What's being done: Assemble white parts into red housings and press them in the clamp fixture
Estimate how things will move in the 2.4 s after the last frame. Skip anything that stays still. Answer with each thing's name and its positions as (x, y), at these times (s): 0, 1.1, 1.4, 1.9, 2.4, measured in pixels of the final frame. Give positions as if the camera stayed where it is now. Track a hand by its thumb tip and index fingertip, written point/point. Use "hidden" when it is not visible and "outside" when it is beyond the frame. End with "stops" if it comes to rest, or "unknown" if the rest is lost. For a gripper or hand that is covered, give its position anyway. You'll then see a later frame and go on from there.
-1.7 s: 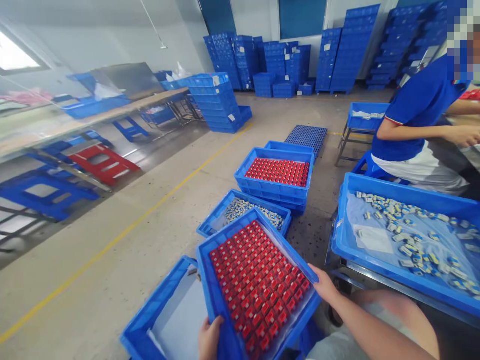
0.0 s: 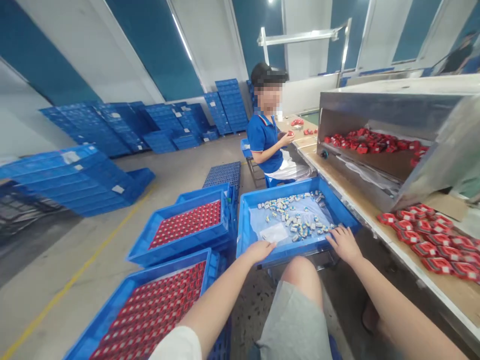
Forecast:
handful of white and blue parts: hidden (284, 204) (284, 207) (289, 224) (288, 221)
left hand: (276, 244)/(270, 252) (282, 212)/(276, 201) (284, 216)/(281, 203) (286, 230)/(288, 216) (288, 228)/(287, 216)
right hand: (327, 238)/(327, 234) (290, 199)/(295, 196) (285, 211)/(287, 201) (293, 233)/(290, 217) (292, 227)/(290, 216)

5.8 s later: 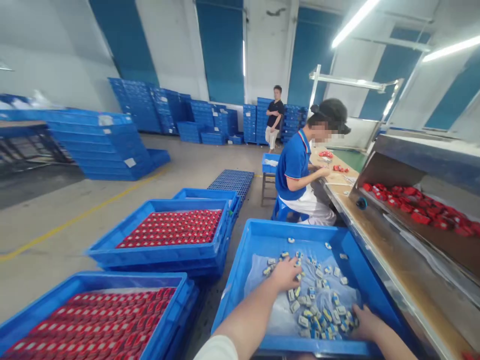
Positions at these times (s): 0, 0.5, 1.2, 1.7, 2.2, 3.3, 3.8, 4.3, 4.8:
handful of white and blue parts: (351, 320) (346, 318) (366, 299) hidden hidden hidden hidden hidden hidden
handful of white and blue parts: (294, 270) (295, 269) (293, 262) outside hidden hidden hidden hidden hidden
handful of white and blue parts: hidden hidden hidden hidden hidden hidden hidden (326, 316) (321, 296)
left hand: (299, 284)/(299, 274) (298, 280)/(299, 271) (293, 271)/(298, 264) unknown
right hand: (354, 339)/(350, 310) (353, 335)/(344, 311) (359, 306)/(360, 294) unknown

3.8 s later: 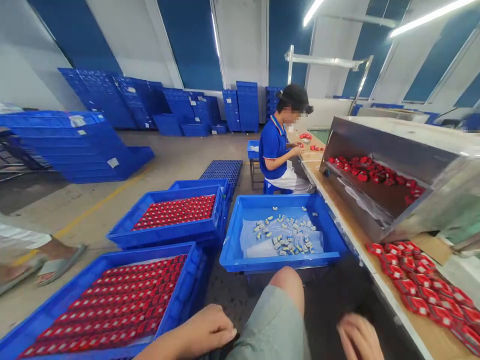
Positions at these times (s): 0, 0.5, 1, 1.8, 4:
handful of white and blue parts: hidden (296, 250) (294, 241) (289, 241) (286, 243)
left hand: (236, 342)/(215, 351) (283, 257)/(290, 245) (286, 252)/(292, 239) (283, 250)/(289, 239) (286, 250)/(288, 245)

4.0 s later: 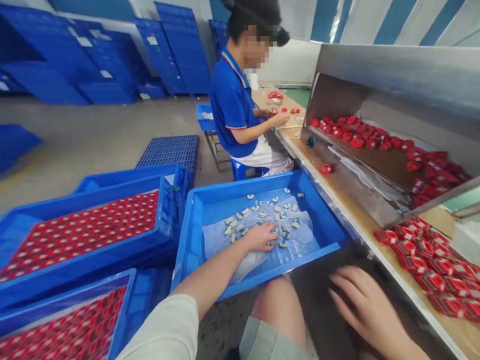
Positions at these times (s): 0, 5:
left hand: (273, 246)/(275, 239) (229, 279)/(230, 267)
right hand: (315, 271)/(310, 263) (298, 239)/(299, 241)

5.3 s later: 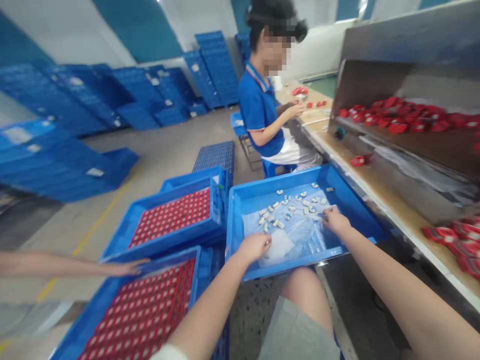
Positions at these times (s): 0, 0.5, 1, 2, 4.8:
handful of white and blue parts: hidden hidden (275, 215) (265, 215) (256, 200)
handful of white and blue parts: (325, 215) (327, 210) (307, 206) (300, 202) (317, 200)
left hand: (267, 251)/(269, 251) (259, 246)/(265, 246) (284, 228)/(280, 222) (272, 222)/(271, 208) (252, 195)/(258, 191)
right hand: (323, 221)/(323, 216) (326, 211)/(325, 208) (300, 213)/(303, 207) (298, 208)/(294, 205) (320, 189)/(316, 194)

